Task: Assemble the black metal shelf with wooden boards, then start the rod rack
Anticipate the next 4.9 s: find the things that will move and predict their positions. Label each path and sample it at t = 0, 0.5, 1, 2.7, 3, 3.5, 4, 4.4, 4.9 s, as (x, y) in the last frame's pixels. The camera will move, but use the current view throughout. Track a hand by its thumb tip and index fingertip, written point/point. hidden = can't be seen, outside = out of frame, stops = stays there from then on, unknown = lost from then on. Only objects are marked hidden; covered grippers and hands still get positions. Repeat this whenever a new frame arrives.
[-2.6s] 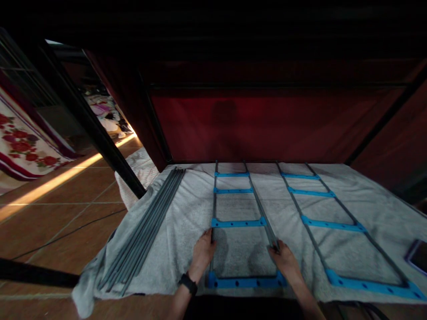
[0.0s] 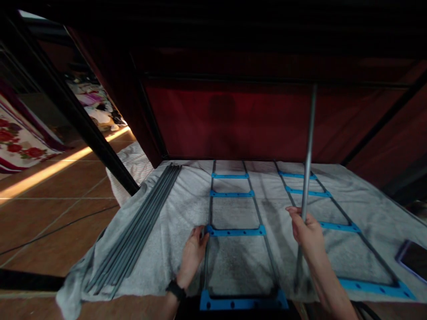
ladder-like rack side frame with blue connectors: (232, 195) (232, 195) (232, 195) (232, 196) (232, 196) (232, 196) (232, 195) (231, 194) (195, 186)
gray metal rod: (306, 191) (328, 151) (322, 136) (291, 122) (291, 120) (289, 120) (277, 132) (275, 135) (267, 180)
left hand: (206, 235)/(206, 228) (210, 236)/(211, 225) (210, 237)/(212, 225) (210, 237)/(209, 223) (210, 237)/(208, 224) (211, 236)/(210, 223) (209, 238)/(208, 223) (207, 236)/(207, 221) (161, 223)/(164, 210)
right hand: (290, 211)/(287, 211) (272, 185)/(274, 199) (266, 167)/(267, 178) (253, 162)/(257, 171) (253, 161)/(257, 170) (254, 163)/(256, 172) (253, 194)/(255, 196) (255, 214)/(253, 212) (213, 220)/(212, 218)

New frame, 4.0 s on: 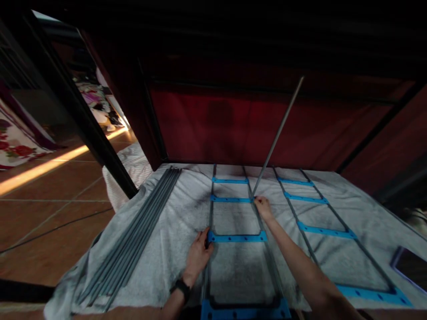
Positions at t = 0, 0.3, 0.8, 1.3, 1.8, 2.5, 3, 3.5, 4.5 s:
ladder-like rack side frame with blue connectors: (232, 200) (231, 199) (197, 190) (185, 191) stops
gray metal rod: (276, 140) (275, 143) (268, 186) (247, 212) (246, 209) (241, 210) stops
left hand: (210, 244)/(209, 228) (208, 242)/(208, 227) (166, 228)/(168, 215) (158, 235)/(162, 216) (162, 238)/(159, 220) unknown
right hand: (255, 199)/(256, 201) (257, 220)/(254, 217) (215, 226)/(214, 223) (215, 238)/(213, 238) (240, 244)/(234, 241) (241, 243)/(233, 240) (242, 243)/(235, 242) (241, 245)/(234, 244) (298, 222)/(300, 221)

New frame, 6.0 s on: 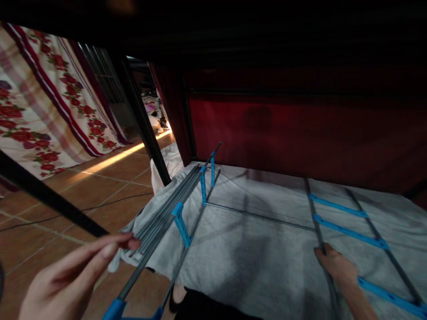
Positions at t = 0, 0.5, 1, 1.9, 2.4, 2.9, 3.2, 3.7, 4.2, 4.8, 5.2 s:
ladder-like rack side frame with blue connectors: (350, 233) (349, 230) (352, 227) (324, 230) (327, 220) (352, 249) (390, 235) (364, 225) (361, 220) (354, 217) (354, 217)
right hand: (319, 251)/(320, 246) (319, 243)/(319, 247) (325, 243)/(325, 245) (384, 294)/(367, 275) (338, 310)/(322, 300) (340, 234)/(336, 242) (368, 221)/(363, 227) (348, 215)/(344, 220) (346, 210)/(342, 216) (339, 209)/(335, 214) (339, 210)/(333, 215)

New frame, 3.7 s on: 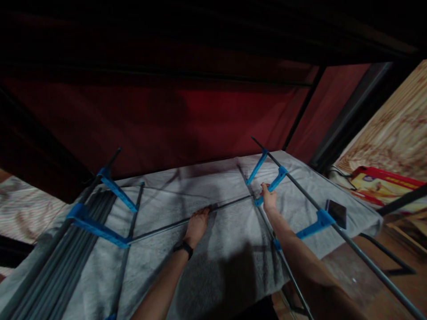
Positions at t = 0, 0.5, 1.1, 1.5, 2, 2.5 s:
gray metal rod: (198, 217) (197, 217) (196, 218) (196, 219) (194, 222) (192, 225)
left hand: (208, 217)/(213, 211) (204, 220)/(214, 211) (203, 222)/(213, 213) (202, 223)/(213, 213) (198, 227)/(212, 215) (199, 230)/(211, 217)
right hand: (263, 183)/(262, 187) (261, 179)/(261, 184) (258, 181)/(256, 185) (258, 181)/(256, 187) (257, 186)/(257, 191) (256, 188)/(256, 193)

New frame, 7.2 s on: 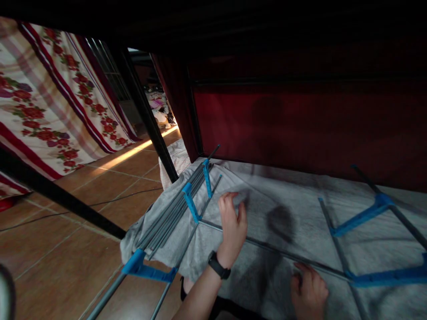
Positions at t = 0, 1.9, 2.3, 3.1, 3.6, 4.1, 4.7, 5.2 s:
gray metal rod: hidden (191, 136) (255, 151) (246, 236) (251, 247) (258, 237) (263, 229) (261, 232)
left hand: (241, 204)/(241, 196) (190, 138)/(186, 146) (254, 155)/(250, 152) (238, 241)/(241, 238) (237, 250)/(243, 249) (239, 236)/(245, 236) (238, 226)/(246, 227) (243, 229)/(244, 231)
right hand: (295, 274)/(294, 266) (288, 268)/(282, 266) (290, 270)/(282, 264) (294, 268)/(288, 262) (309, 249)/(305, 247) (312, 246)/(311, 245) (313, 244)/(312, 246) (288, 258)/(283, 252)

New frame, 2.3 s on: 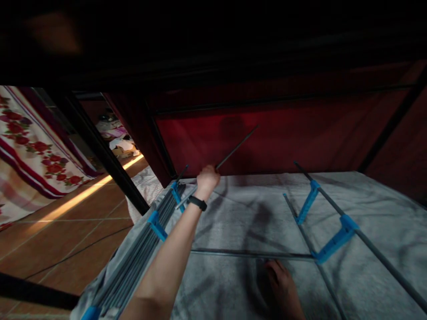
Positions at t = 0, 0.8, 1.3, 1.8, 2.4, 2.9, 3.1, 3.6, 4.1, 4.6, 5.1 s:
gray metal rod: (217, 167) (225, 252) (232, 262) (237, 249) (240, 239) (240, 242) (237, 243) (240, 257) (237, 254) (235, 255) (237, 248)
left hand: (216, 171)/(213, 169) (217, 260)/(221, 255) (218, 271)/(225, 267) (218, 255)/(225, 253) (217, 244)/(225, 242) (222, 245)/(224, 247) (222, 249)/(224, 249) (222, 263)/(225, 261) (221, 258)/(224, 256) (221, 257)/(224, 255) (220, 251)/(223, 249)
right hand: (271, 272)/(264, 270) (272, 269)/(268, 265) (280, 245)/(278, 244) (283, 241)/(283, 241) (283, 240)/(283, 241) (266, 261)/(262, 257) (268, 263)/(262, 259) (269, 282)/(263, 277) (265, 280)/(262, 279) (264, 279)/(262, 276) (282, 252)/(281, 252)

